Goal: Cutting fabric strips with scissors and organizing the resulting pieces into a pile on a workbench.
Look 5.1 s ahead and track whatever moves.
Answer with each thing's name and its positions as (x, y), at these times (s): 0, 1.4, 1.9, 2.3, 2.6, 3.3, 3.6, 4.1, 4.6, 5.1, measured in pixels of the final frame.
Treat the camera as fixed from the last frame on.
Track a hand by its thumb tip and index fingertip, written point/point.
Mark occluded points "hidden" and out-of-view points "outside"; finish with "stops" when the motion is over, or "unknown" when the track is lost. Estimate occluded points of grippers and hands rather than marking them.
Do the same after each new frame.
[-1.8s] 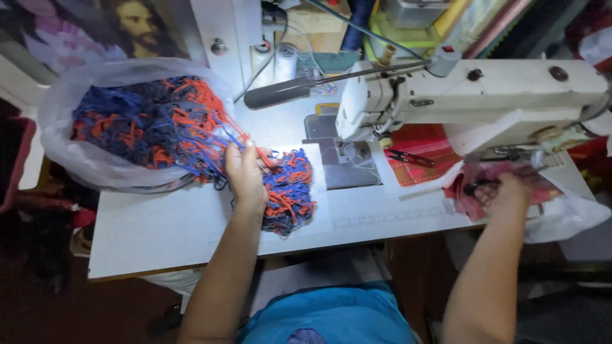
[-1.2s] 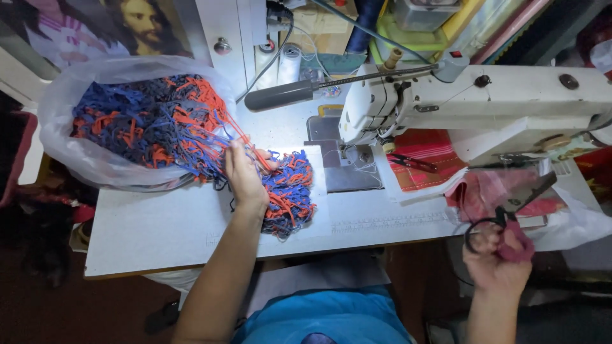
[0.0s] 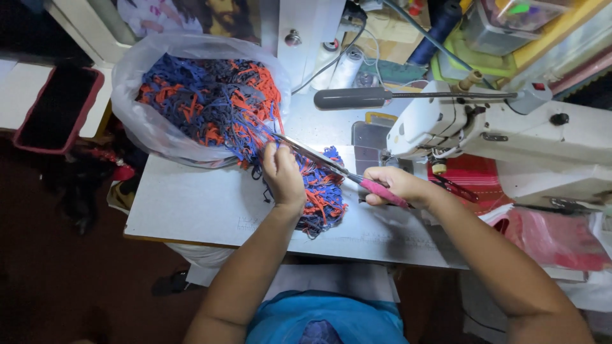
large scissors with pink and black handles: (352, 178) (380, 193) (396, 218) (360, 217) (388, 213) (386, 214) (385, 233) (315, 253) (298, 220) (299, 220)
small pile of blue and orange fabric strips: (318, 193) (328, 194) (318, 190) (321, 189) (342, 184) (345, 185) (338, 185) stops
white fabric square: (346, 196) (346, 196) (346, 196) (346, 196) (379, 184) (391, 191) stops
loose handful of tangled fabric strips: (254, 141) (264, 149) (261, 150) (256, 147) (255, 145) (261, 155) (261, 154) (258, 152) (267, 155) (266, 156)
left hand: (284, 148)/(288, 158) (328, 161)/(325, 172) (297, 182)/(298, 171) (273, 160)/(299, 141) (270, 160)/(278, 149) (281, 166)/(273, 168) (280, 161)/(276, 162) (267, 162)/(268, 164) (285, 156)/(277, 165) (277, 159)/(271, 171)
right hand: (362, 199)/(370, 192) (381, 226)/(399, 222) (399, 262)/(417, 259) (385, 252)/(391, 248) (421, 248)/(421, 247) (419, 249)/(418, 250) (399, 271)/(406, 271) (337, 280)/(319, 291) (303, 240)/(301, 256) (306, 237)/(309, 260)

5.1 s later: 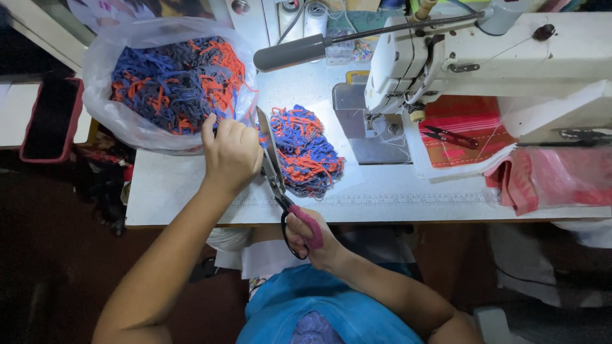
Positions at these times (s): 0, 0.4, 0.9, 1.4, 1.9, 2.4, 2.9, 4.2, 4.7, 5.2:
large scissors with pink and black handles: (280, 195) (280, 200) (283, 195) (289, 193) (331, 195) (344, 205) (373, 198) (572, 202) (551, 189) (538, 184)
white fabric square: (345, 150) (345, 150) (345, 150) (345, 150) (345, 150) (345, 150) (345, 150) (345, 150) (345, 150) (344, 177)
loose handful of tangled fabric strips: (236, 137) (236, 135) (239, 138) (220, 128) (165, 81) (204, 87) hidden hidden hidden hidden
left hand: (249, 138)/(246, 151) (250, 134)/(249, 147) (253, 142)/(251, 152) (238, 134)/(236, 137) (173, 88)/(181, 85) (225, 110)/(231, 109) (262, 139)/(262, 118) (269, 164)/(273, 143) (269, 167)/(270, 140) (285, 146)/(282, 111)
right hand: (288, 211)/(296, 233) (283, 231)/(291, 243) (286, 211)/(296, 229) (287, 216)/(303, 227) (342, 208)/(343, 227) (356, 229)/(362, 243) (375, 246)/(391, 244) (526, 211)/(561, 214) (538, 181)/(555, 179) (295, 150)/(289, 115)

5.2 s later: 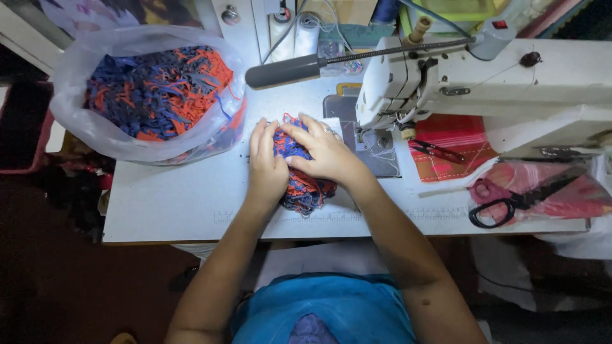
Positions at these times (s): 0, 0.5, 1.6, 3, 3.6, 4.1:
small pile of blue and orange fabric strips: (302, 168) (315, 185) (348, 191) (362, 178) stops
white fabric square: (336, 189) (345, 191) (391, 193) (405, 184) stops
left hand: (276, 157)/(275, 122) (279, 182)/(250, 157) (325, 99)/(298, 77) (305, 205)/(305, 163) (309, 115)/(290, 87) (322, 153)/(322, 111)
right hand: (287, 162)/(281, 125) (320, 176)/(315, 155) (363, 184)/(361, 164) (357, 234)/(355, 207) (316, 279)/(305, 273) (311, 271)/(303, 267)

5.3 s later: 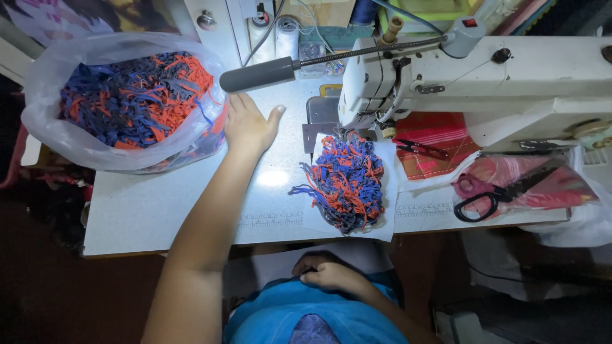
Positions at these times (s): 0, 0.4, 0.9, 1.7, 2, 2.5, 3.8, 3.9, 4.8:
small pile of blue and orange fabric strips: (346, 182) (346, 182) (346, 182) (346, 182) (346, 182) (317, 188) (278, 180) stops
white fabric square: (387, 188) (387, 188) (387, 188) (387, 188) (387, 188) (356, 182) (295, 175) (301, 172) (301, 172)
left hand: (281, 105)/(239, 92) (293, 154)/(282, 120) (305, 261)/(301, 198) (322, 307)/(315, 244) (392, 249)/(388, 190) (332, 218)/(323, 185) (274, 146)/(279, 136) (274, 150)/(279, 142) (269, 147)/(277, 137)
right hand: (302, 277)/(294, 274) (298, 251)/(288, 251) (299, 226)/(287, 236) (322, 212)/(307, 209) (366, 186)/(353, 173) (331, 188)/(323, 169) (371, 161)/(376, 166) (358, 159)/(353, 156) (350, 143)/(352, 142)

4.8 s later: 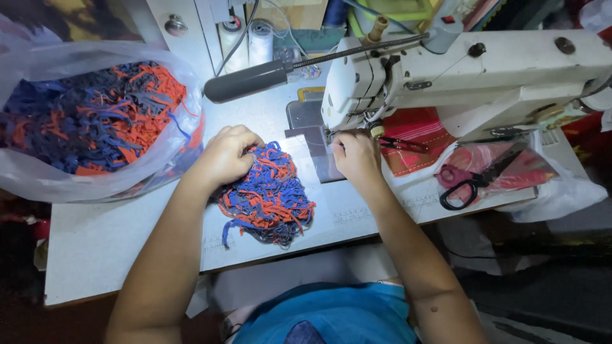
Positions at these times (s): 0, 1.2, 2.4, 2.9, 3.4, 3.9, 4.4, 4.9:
left hand: (253, 158)/(260, 146) (254, 149)/(259, 141) (255, 150)/(258, 138) (250, 149)/(253, 136) (268, 176)/(267, 145) (263, 171)/(277, 145) (277, 175)/(284, 146) (246, 165)/(250, 144)
right hand: (334, 146)/(336, 144) (365, 147)/(358, 142) (347, 157)/(341, 140) (359, 139)/(371, 125) (281, 180)/(275, 156) (298, 155)/(293, 152) (300, 162)/(287, 145) (286, 160)/(279, 145)

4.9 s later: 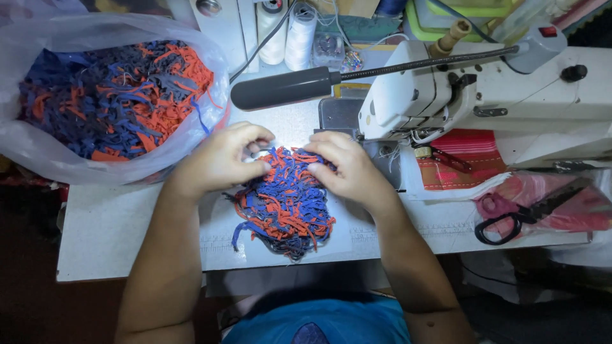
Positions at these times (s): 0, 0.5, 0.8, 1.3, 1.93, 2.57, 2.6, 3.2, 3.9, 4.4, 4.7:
left hand: (265, 165)/(272, 142) (263, 162)/(265, 156) (251, 160)/(253, 147) (264, 167)/(266, 145) (258, 155)/(249, 151) (258, 186)/(255, 165) (258, 187)/(255, 165) (267, 162)/(274, 144) (251, 184)/(263, 154) (257, 183)/(257, 165) (263, 175)/(263, 167)
right hand: (309, 166)/(304, 148) (308, 170)/(297, 158) (303, 173)/(298, 152) (290, 179)/(283, 170) (291, 177)/(283, 164) (291, 170)/(282, 157) (291, 170)/(282, 157) (308, 163)/(300, 156) (324, 172)/(311, 156) (335, 162)/(325, 157) (311, 164)/(305, 158)

